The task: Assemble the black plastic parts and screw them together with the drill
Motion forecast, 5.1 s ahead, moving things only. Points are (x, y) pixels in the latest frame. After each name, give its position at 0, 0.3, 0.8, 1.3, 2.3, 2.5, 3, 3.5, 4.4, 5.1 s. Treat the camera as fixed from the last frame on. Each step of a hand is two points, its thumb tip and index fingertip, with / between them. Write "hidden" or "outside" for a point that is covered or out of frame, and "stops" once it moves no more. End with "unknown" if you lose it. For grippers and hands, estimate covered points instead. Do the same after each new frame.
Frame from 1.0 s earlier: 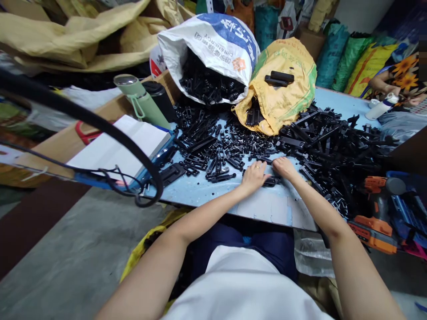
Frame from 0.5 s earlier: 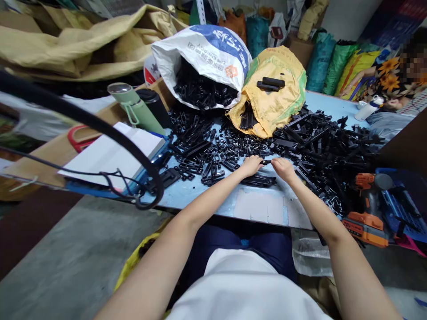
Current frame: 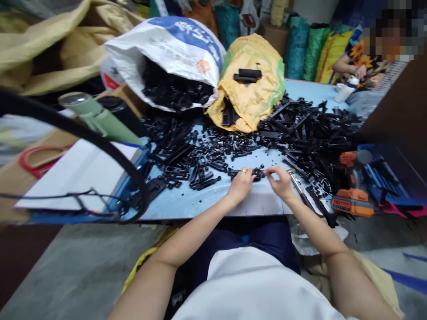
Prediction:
short black plastic link: (257, 172) (247, 179) (237, 191) (249, 172) (235, 188) (233, 187) (235, 183) (236, 185) (239, 197) (239, 197)
wide black plastic channel: hidden hidden (267, 134) (267, 134) (259, 181) (257, 186) (251, 184) (252, 194) (251, 190) (243, 193)
long black plastic arm: hidden hidden hidden hidden hidden hidden hidden hidden (269, 173) (265, 200)
blue plastic bin: (386, 175) (386, 175) (393, 175) (362, 165) stops
left hand: (252, 174)/(252, 170) (246, 178)/(247, 174) (237, 192)/(241, 186) (251, 177)/(253, 174) (236, 194)/(239, 188) (235, 192)/(238, 185) (242, 188)/(244, 178) (240, 189)/(241, 176) (246, 169)/(249, 169) (261, 208)/(256, 191)
right hand: (263, 173)/(261, 174) (359, 183)/(365, 184) (392, 190)/(423, 196) (244, 140)/(243, 137) (262, 182)/(262, 173) (258, 189)/(256, 181) (249, 189)/(242, 177) (248, 182)/(243, 171) (279, 172)/(286, 164) (265, 205)/(268, 201)

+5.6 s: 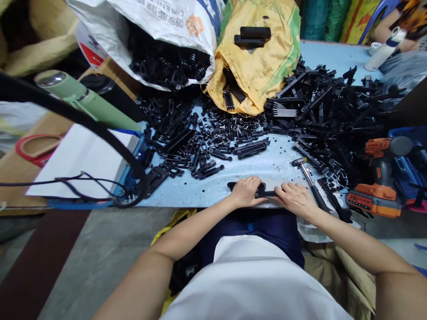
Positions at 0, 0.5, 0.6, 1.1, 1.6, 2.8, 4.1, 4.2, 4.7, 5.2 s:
wide black plastic channel: (248, 186) (256, 181) (256, 181) (256, 181) (256, 180) (261, 182) (257, 189) (257, 188) (259, 174) (253, 167)
long black plastic arm: (274, 194) (280, 187) (280, 186) (283, 186) (283, 186) (283, 186) (282, 188) (283, 188) (276, 175) (272, 165)
hammer with black handle: (311, 183) (311, 183) (311, 183) (311, 183) (311, 183) (311, 183) (311, 183) (311, 183) (309, 175) (308, 168)
left hand: (268, 199)/(261, 186) (255, 148)/(256, 143) (247, 135)/(249, 134) (235, 154)/(237, 152) (236, 176)/(235, 178) (267, 194)/(267, 179) (256, 179)/(247, 186) (257, 180)/(247, 187) (257, 168)/(248, 172) (245, 171)/(253, 165)
right hand: (273, 196)/(277, 192) (277, 191)/(281, 186) (277, 187)/(279, 181) (263, 127)/(260, 128) (258, 127)/(254, 125) (273, 189)/(268, 182) (259, 196)/(261, 183) (260, 197)/(263, 185) (281, 176)/(282, 166) (311, 170)/(311, 175)

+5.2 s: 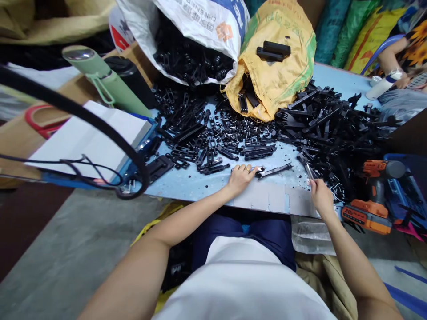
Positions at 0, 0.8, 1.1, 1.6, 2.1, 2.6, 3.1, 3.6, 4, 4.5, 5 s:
wide black plastic channel: (255, 171) (255, 173) (254, 196) (266, 230) (280, 200) (255, 159) (255, 159) hidden hidden hidden hidden
long black plastic arm: (275, 171) (273, 174) (272, 203) (287, 238) (285, 204) hidden hidden hidden hidden hidden hidden
short black plastic link: hidden hidden hidden hidden hidden hidden (196, 138) (259, 167) (260, 174) (244, 185) (247, 199)
wide black plastic channel: hidden hidden hidden hidden (289, 118) (287, 120) (286, 123) (269, 180) (269, 181) (256, 190) (259, 193)
left hand: (248, 173)/(256, 168) (255, 169)/(245, 170) (255, 187)/(243, 188) (259, 217)/(253, 215) (274, 209)/(278, 193) (216, 134)/(212, 129) (202, 138)/(198, 133) (256, 169)/(260, 162) (258, 176)/(262, 164) (248, 187)/(244, 176) (248, 193)/(246, 180)
right hand: (311, 180)/(310, 185) (273, 181)/(281, 173) (270, 202)/(283, 196) (296, 232)/(289, 226) (273, 171)/(266, 165) (292, 127)/(292, 121) (282, 126)/(285, 116) (267, 166)/(261, 155) (263, 180)/(261, 161) (213, 160)/(212, 155) (302, 163)/(301, 154)

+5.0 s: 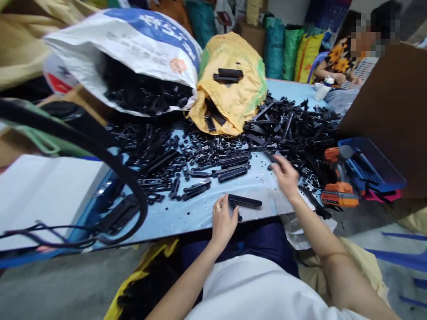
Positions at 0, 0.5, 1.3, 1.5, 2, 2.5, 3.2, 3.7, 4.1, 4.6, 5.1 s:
short black plastic link: (235, 212) (242, 214) (235, 213) (234, 211) (232, 207) (230, 203) (230, 203) (230, 203) (232, 204) hidden hidden
wide black plastic channel: (245, 202) (249, 197) (241, 194) (240, 195) (235, 199) (238, 192) (238, 192) (238, 191) (239, 192) (247, 193) (243, 197)
long black plastic arm: hidden hidden (257, 198) (259, 198) (256, 195) (258, 195) (261, 194) (261, 194) (257, 196) (262, 193) (264, 193)
left hand: (235, 205)/(230, 193) (242, 201)/(247, 194) (242, 196)/(243, 191) (256, 204)/(249, 191) (252, 205)/(245, 195) (219, 157)/(222, 154) (213, 190)/(218, 186) (218, 193)/(224, 186) (226, 194)/(229, 188) (246, 186)/(238, 191) (241, 186)/(232, 193)
right hand: (275, 163)/(273, 155) (313, 148)/(308, 143) (261, 198)/(261, 194) (259, 203)/(262, 200) (257, 199)/(258, 198) (258, 197)/(260, 193) (258, 150)/(257, 148) (254, 182)/(254, 183) (252, 191)/(250, 194) (260, 197)/(270, 191) (246, 204)/(248, 189)

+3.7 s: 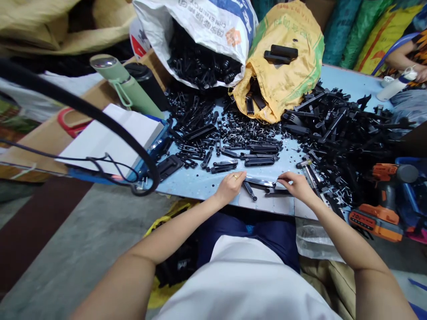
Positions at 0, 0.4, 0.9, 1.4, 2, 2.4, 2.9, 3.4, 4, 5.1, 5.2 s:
wide black plastic channel: (260, 182) (261, 184) (268, 187) (264, 189) (272, 232) (282, 206) (260, 171) stops
long black plastic arm: (282, 194) (278, 193) (284, 192) (287, 193) (294, 243) (289, 212) hidden hidden hidden hidden hidden
short black plastic link: hidden hidden hidden hidden hidden hidden (228, 166) (231, 177) (260, 177) (264, 176) (255, 177)
wide black plastic channel: hidden hidden hidden hidden hidden hidden (292, 126) (268, 187) (274, 188) (270, 180) (263, 178)
left hand: (242, 178)/(249, 174) (249, 182)/(252, 176) (270, 180)/(260, 182) (265, 178)/(254, 182) (265, 221)/(262, 218) (277, 215)/(276, 201) (230, 166)/(229, 163) (233, 178)/(238, 172) (261, 180)/(265, 172) (260, 177)/(266, 167) (254, 178)/(257, 167)
right hand: (279, 179)/(277, 180) (274, 187)/(270, 188) (281, 195)/(291, 192) (264, 197)/(270, 183) (304, 235)/(295, 229) (272, 174)/(266, 169) (286, 131)/(292, 131) (267, 194)/(265, 181) (269, 177)/(266, 165) (263, 184)/(265, 165) (261, 181)/(260, 166)

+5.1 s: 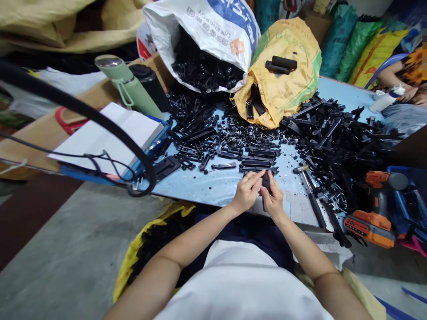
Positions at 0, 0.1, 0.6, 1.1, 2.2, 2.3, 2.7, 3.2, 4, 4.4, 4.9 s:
short black plastic link: (262, 180) (253, 180) (255, 209) hidden (247, 197) (247, 197) (247, 197) (247, 197) (251, 200) hidden hidden
wide black plastic channel: (267, 184) (260, 181) (265, 194) (249, 192) (257, 190) (257, 190) (257, 190) (257, 190) (261, 190) (264, 195) (265, 201)
long black plastic arm: hidden hidden hidden (271, 205) (276, 199) (277, 201) (283, 202) (283, 202) (275, 199) (280, 201) (274, 205)
left hand: (257, 180)/(264, 171) (252, 181)/(255, 170) (259, 193)/(268, 190) (258, 196)/(262, 189) (256, 157)/(258, 152) (245, 139)/(247, 136) (238, 131)/(241, 132) (236, 182)/(242, 179) (255, 196)/(258, 187) (267, 189)/(258, 191) (266, 191)/(256, 194)
right hand: (260, 187)/(263, 169) (258, 184)/(257, 169) (324, 134)/(336, 127) (273, 208)/(277, 204) (275, 203)/(279, 199) (277, 204)/(280, 199) (295, 155)/(292, 156) (284, 176)/(282, 175) (271, 196)/(269, 195) (277, 202)/(287, 202) (262, 209)/(266, 197)

